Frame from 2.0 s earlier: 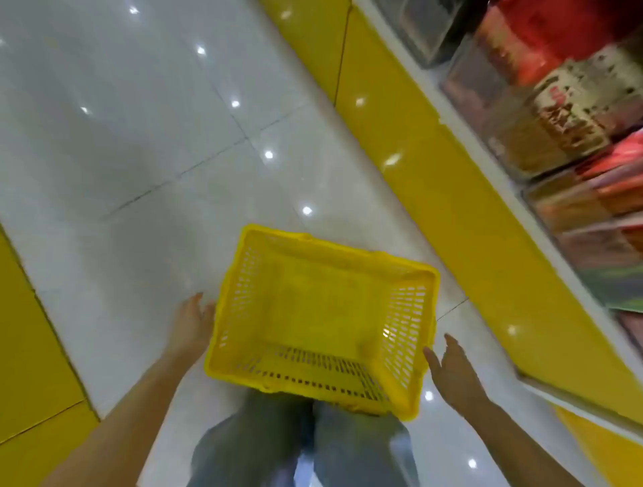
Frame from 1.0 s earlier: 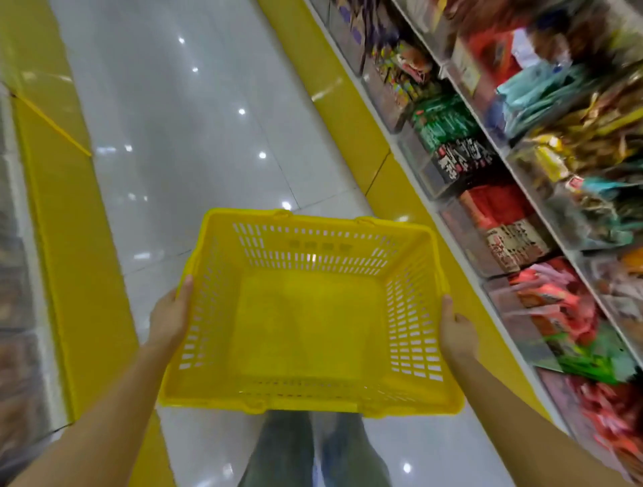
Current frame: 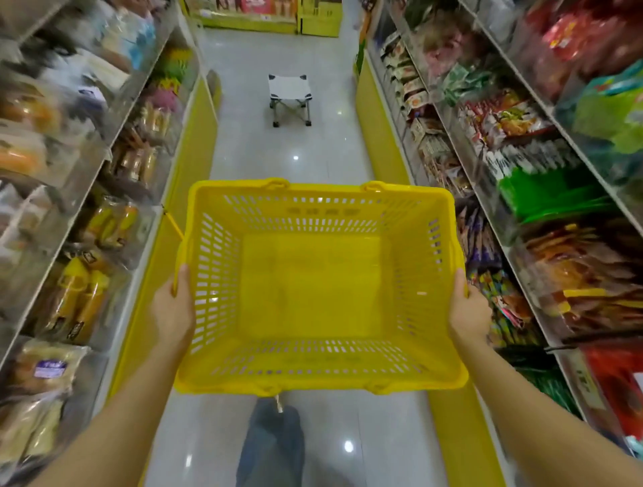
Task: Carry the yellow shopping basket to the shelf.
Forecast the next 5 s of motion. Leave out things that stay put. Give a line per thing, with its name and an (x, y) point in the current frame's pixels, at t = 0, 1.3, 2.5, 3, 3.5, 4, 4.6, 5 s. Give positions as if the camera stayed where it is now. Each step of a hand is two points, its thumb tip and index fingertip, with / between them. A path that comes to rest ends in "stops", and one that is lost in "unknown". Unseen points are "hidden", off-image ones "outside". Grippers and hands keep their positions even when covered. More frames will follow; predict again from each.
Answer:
yellow shopping basket: (320, 287) (300, 51) outside outside outside outside (339, 14) (338, 49)
left hand: (182, 266)/(194, 279) (232, 35)/(235, 53) outside outside outside outside (338, 2)/(334, 13) (338, 38)/(333, 46)
right hand: (462, 269)/(456, 285) (368, 37)/(365, 66) outside/(348, 0) outside outside/(344, 7) (367, 4)/(358, 19) (355, 29)/(346, 38) (351, 63)/(343, 71)

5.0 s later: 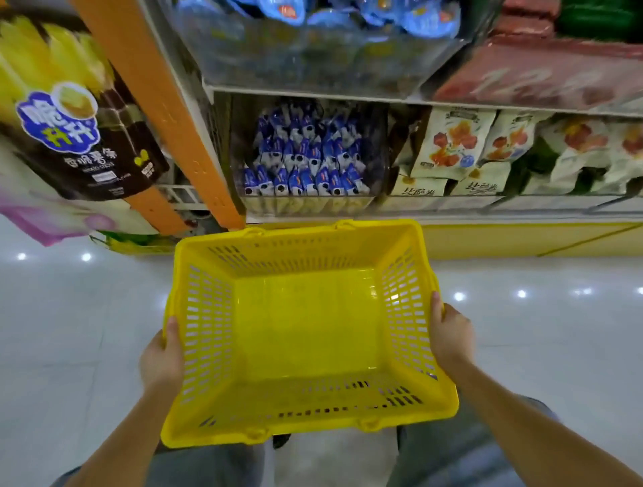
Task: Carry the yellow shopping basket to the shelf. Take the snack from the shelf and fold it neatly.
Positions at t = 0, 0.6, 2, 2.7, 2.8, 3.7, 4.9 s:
blue and white cookie packet: hidden (250, 177) (258, 160) (273, 196) (274, 216) (290, 267) (289, 273)
left hand: (168, 320)/(176, 333) (207, 317)/(211, 330) (258, 219)/(259, 194) (260, 243)/(261, 237) (265, 249)/(262, 250) (279, 259)/(280, 265) (283, 265)/(284, 273)
right hand: (435, 294)/(431, 320) (391, 290)/(392, 308) (242, 168)/(246, 157) (279, 204)/(279, 213) (287, 232)/(289, 240) (286, 258)/(287, 265) (287, 267)/(287, 270)

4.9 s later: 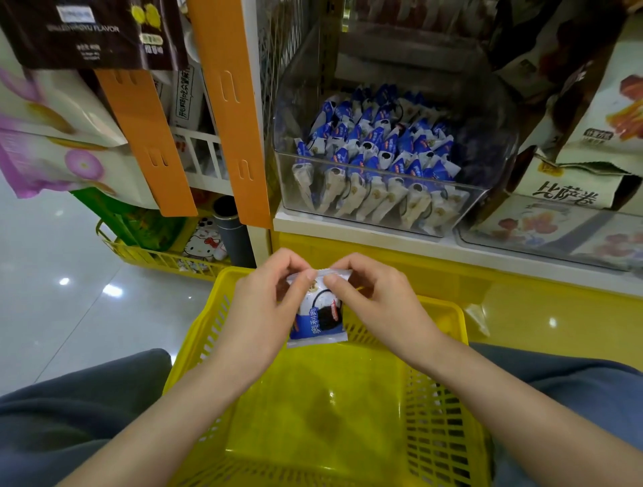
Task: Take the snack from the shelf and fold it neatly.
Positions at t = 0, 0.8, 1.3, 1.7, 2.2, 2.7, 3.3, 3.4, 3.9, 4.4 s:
blue and white cookie packet: (318, 307) (308, 264) (339, 265) (333, 287) (332, 288) (338, 286) (328, 295) (325, 292) (329, 258) (248, 200)
blue and white cookie packet: (303, 176) (303, 176) (303, 176) (303, 176) (303, 176) (303, 176) (303, 176) (303, 176) (303, 176) (304, 146)
left hand: (316, 269)/(316, 281) (300, 254)/(315, 255) (332, 286)/(322, 256) (318, 282)/(314, 269) (323, 279)/(317, 266) (324, 287)/(328, 272) (332, 275)/(337, 278) (319, 268)/(335, 274) (328, 264)/(329, 252) (262, 204)/(264, 195)
right hand: (322, 275)/(321, 278) (325, 293)/(323, 287) (340, 265)/(329, 259) (324, 288)/(328, 280) (317, 301)/(334, 286) (327, 288)/(336, 281) (309, 313)/(337, 260) (314, 303)/(332, 266) (347, 245)/(342, 255) (293, 135)/(302, 142)

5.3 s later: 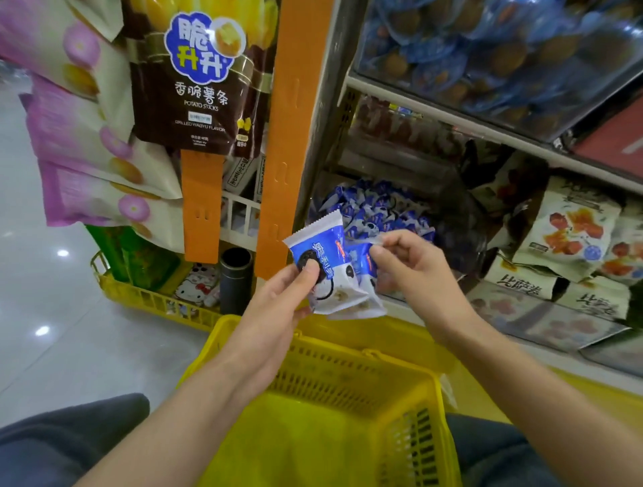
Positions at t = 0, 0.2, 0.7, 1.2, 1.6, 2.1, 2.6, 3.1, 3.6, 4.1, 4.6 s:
blue and white cookie packet: (325, 264) (333, 283) (339, 257) (324, 219) (322, 230) (318, 244) stops
blue and white cookie packet: (362, 283) (344, 316) (315, 306) (287, 284) (288, 275) (313, 316) (331, 359) (344, 316) (334, 351) (348, 331) (329, 307)
left hand: (319, 266)/(335, 265) (331, 283)/(326, 265) (321, 272)/(320, 273) (279, 262)/(276, 254) (277, 252)/(273, 245) (318, 296)/(313, 289) (335, 316)/(336, 327) (342, 326)/(337, 307) (331, 320)/(339, 328) (325, 314)/(326, 315) (325, 300)/(341, 301)
right hand: (370, 247)/(368, 250) (362, 268)/(351, 270) (347, 254)/(348, 249) (321, 218)/(327, 224) (307, 230)/(315, 227) (318, 275)/(312, 280) (335, 325)/(341, 325) (371, 299)/(372, 304) (337, 325)/(337, 317) (356, 311)/(354, 312) (344, 322)/(342, 307)

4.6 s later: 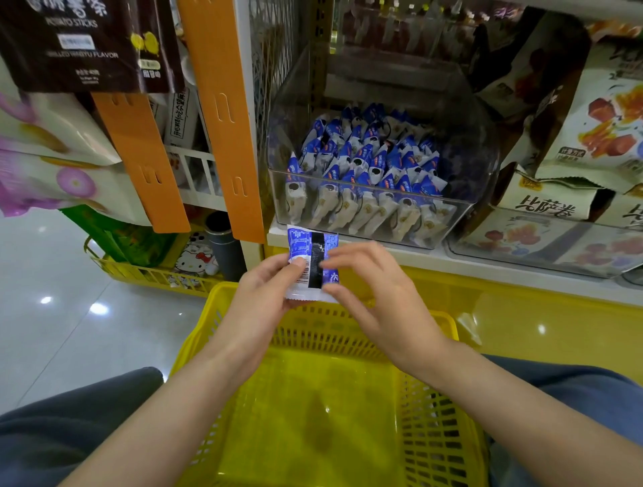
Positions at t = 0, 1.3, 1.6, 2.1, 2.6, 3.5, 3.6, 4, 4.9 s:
blue and white cookie packet: (311, 264) (330, 277) (331, 284) (324, 295) (306, 282) (301, 287) (295, 268) (266, 246) (255, 225)
blue and white cookie packet: (327, 197) (327, 197) (327, 197) (327, 197) (327, 197) (327, 197) (327, 197) (327, 197) (312, 149)
left hand: (302, 257)/(321, 256) (324, 283)/(327, 251) (314, 286)/(320, 260) (318, 276)/(312, 269) (287, 253)/(308, 270) (280, 241)/(304, 256) (289, 247)/(299, 243) (250, 230)/(256, 226) (253, 227)/(243, 215)
right hand: (321, 281)/(320, 263) (335, 264)/(334, 268) (327, 278)/(335, 276) (315, 295)/(332, 289) (315, 282)/(315, 265) (304, 246)/(306, 255) (300, 224)/(298, 232) (325, 137)/(325, 142) (341, 113)/(337, 117)

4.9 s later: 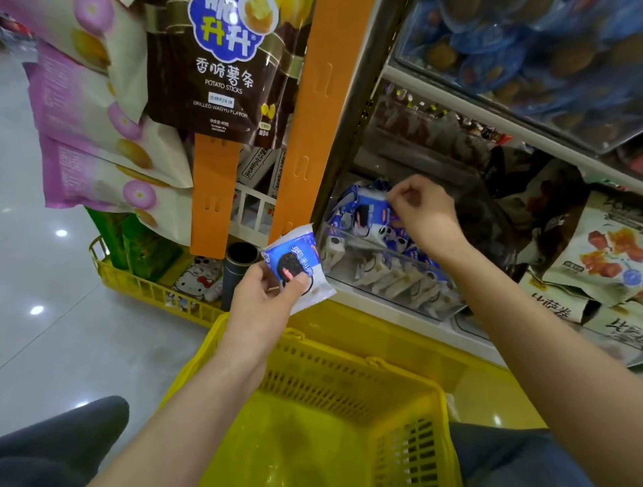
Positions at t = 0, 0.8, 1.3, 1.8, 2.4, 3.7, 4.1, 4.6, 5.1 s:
blue and white cookie packet: (298, 269) (369, 287) (376, 287) (365, 225) (350, 228) (348, 250) stops
blue and white cookie packet: (366, 216) (393, 308) (344, 329) (305, 306) (311, 300) (339, 334) (346, 365) (366, 309) (356, 365)
left hand: (307, 273)/(296, 259) (361, 299)/(357, 277) (363, 311)/(359, 297) (315, 293)/(320, 292) (320, 286)/(323, 284) (342, 313)/(345, 304) (338, 316)/(339, 335) (348, 322)/(341, 308) (347, 320)/(355, 329)
right hand: (391, 191)/(387, 194) (402, 256)/(403, 262) (375, 270)/(366, 280) (367, 222)/(375, 231) (340, 222)/(347, 214) (351, 300)/(342, 300) (345, 330)/(349, 331) (389, 303)/(387, 307) (350, 331)/(352, 328)

